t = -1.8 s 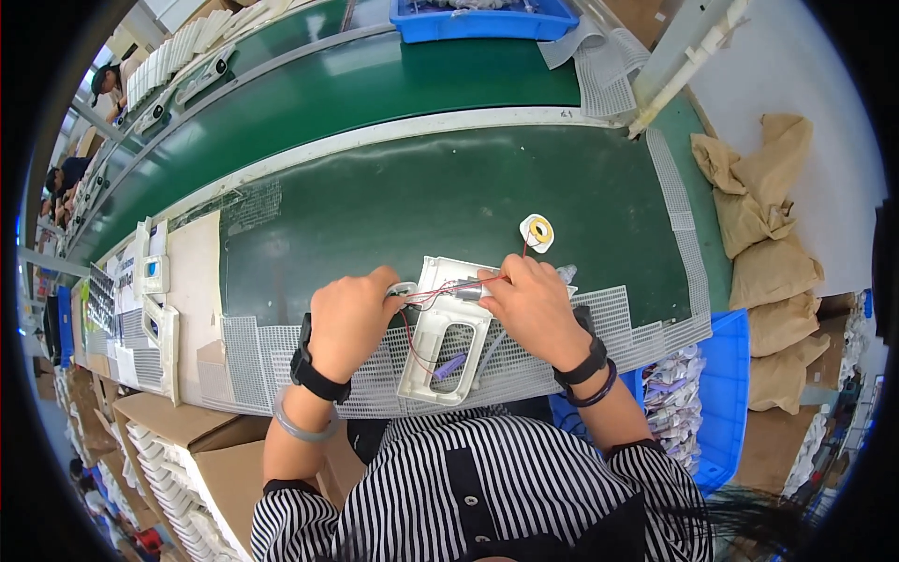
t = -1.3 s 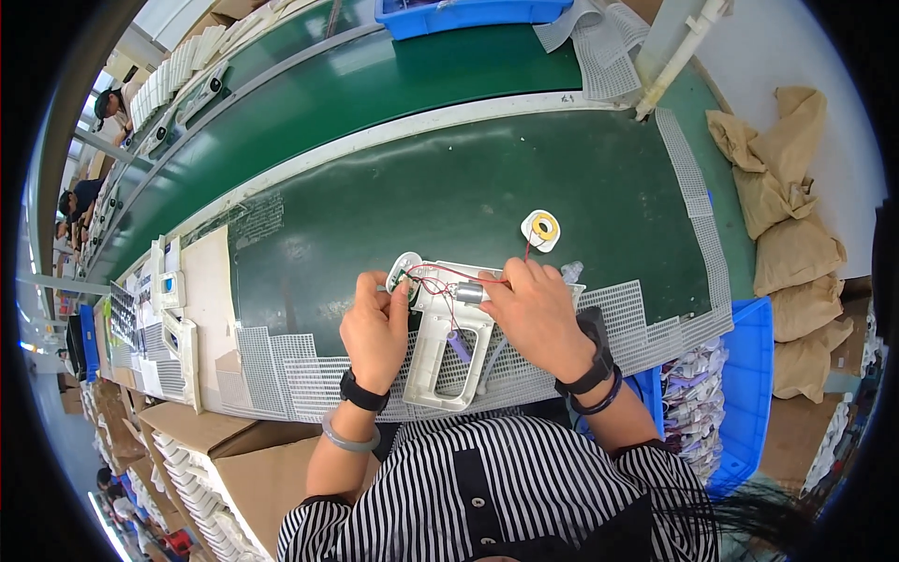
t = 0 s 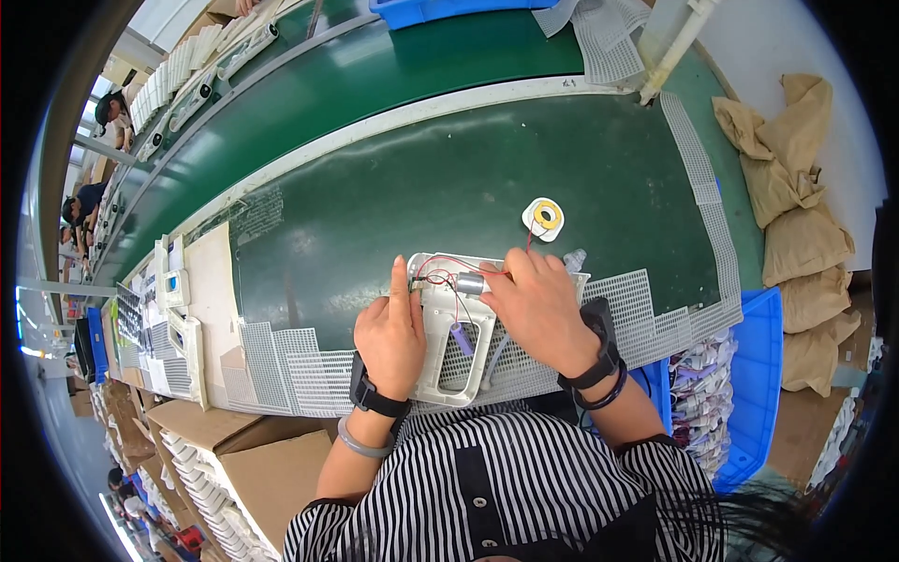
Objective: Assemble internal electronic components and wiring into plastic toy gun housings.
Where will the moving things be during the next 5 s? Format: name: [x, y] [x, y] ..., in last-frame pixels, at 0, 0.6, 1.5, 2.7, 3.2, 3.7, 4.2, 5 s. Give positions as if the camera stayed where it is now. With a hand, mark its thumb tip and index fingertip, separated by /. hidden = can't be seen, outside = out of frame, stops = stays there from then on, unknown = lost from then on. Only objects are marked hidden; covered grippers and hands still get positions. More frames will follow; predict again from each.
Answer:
white plastic toy gun housing: [458, 305] [462, 302] [464, 309] [439, 325] [433, 323] [428, 320] [437, 318] [446, 318]
purple cylindrical battery: [461, 339] [461, 339] [461, 339] [418, 336] [419, 339] [421, 342] [419, 344] hidden
left hand: [410, 296]/[399, 256] [411, 298]/[398, 259] [441, 323]/[428, 297] [432, 336]/[421, 314] [436, 351]/[436, 324] [426, 348]/[429, 315] [431, 350]/[420, 323] [431, 356]/[432, 328]
right hand: [487, 300]/[491, 274] [486, 301]/[491, 276] [488, 298]/[488, 272] [475, 298]/[446, 284] [463, 297]/[459, 288] [460, 301]/[458, 291] [457, 301]/[457, 294] [464, 300]/[464, 300]

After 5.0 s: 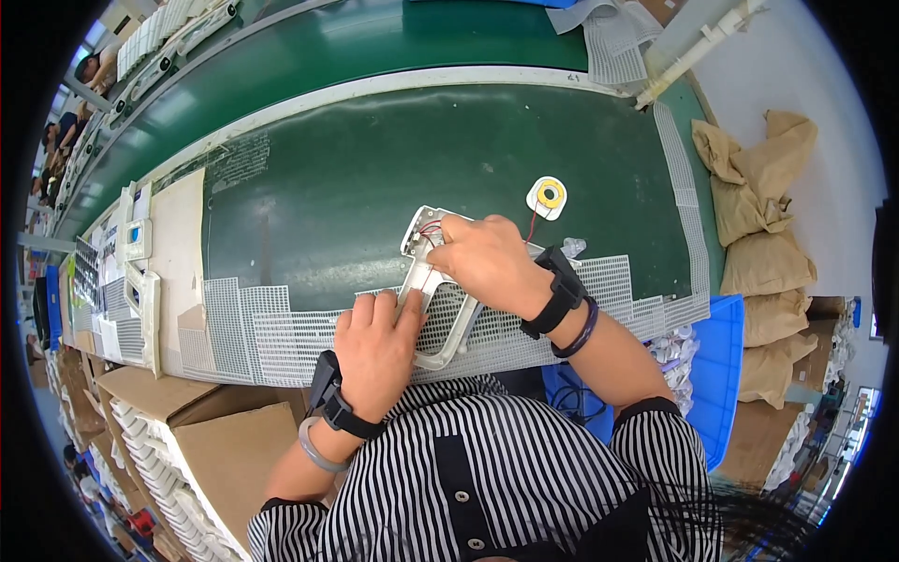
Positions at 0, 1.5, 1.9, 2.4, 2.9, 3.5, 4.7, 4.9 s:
white plastic toy gun housing: [445, 273] [508, 282] stops
white cap with yellow LED ring: [546, 197] [556, 194] [585, 225] [553, 348] [530, 361] [503, 386] [595, 267] [595, 265]
left hand: [411, 321]/[415, 291] [541, 206]/[526, 181] [543, 220]/[540, 204] [508, 358]/[528, 353] [508, 308]/[504, 294] [495, 280]/[483, 279] [545, 249]/[554, 228] [545, 260]/[564, 242]
right hand: [449, 266]/[449, 266] [575, 267]/[585, 241] [571, 266]/[600, 221] [521, 366]/[518, 311] [504, 369]/[519, 324] [470, 394]/[463, 368] [570, 293]/[598, 243] [570, 294]/[598, 242]

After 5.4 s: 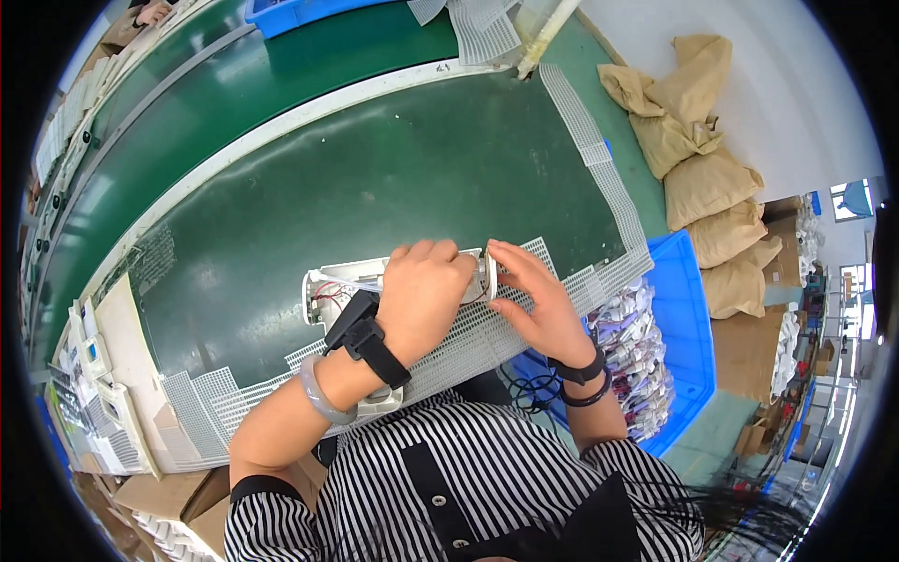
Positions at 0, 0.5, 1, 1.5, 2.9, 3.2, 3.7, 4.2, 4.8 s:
white plastic toy gun housing: [368, 281] [364, 286] [366, 287] [366, 288] [380, 309] [378, 309] [401, 314] [389, 270] [376, 278]
left hand: [463, 280]/[464, 269] [460, 281]/[462, 271] [461, 285]/[460, 279] [459, 288]/[460, 281] [368, 317]/[358, 312] [366, 328]/[359, 309] [412, 308]/[431, 285] [430, 316]/[428, 301] [431, 318]/[429, 306]
right hand: [492, 304]/[490, 248] [491, 306]/[489, 250] [491, 304]/[492, 255] [488, 308]/[489, 261] [463, 290]/[467, 283] [460, 295]/[455, 289] [458, 318]/[452, 299] stops

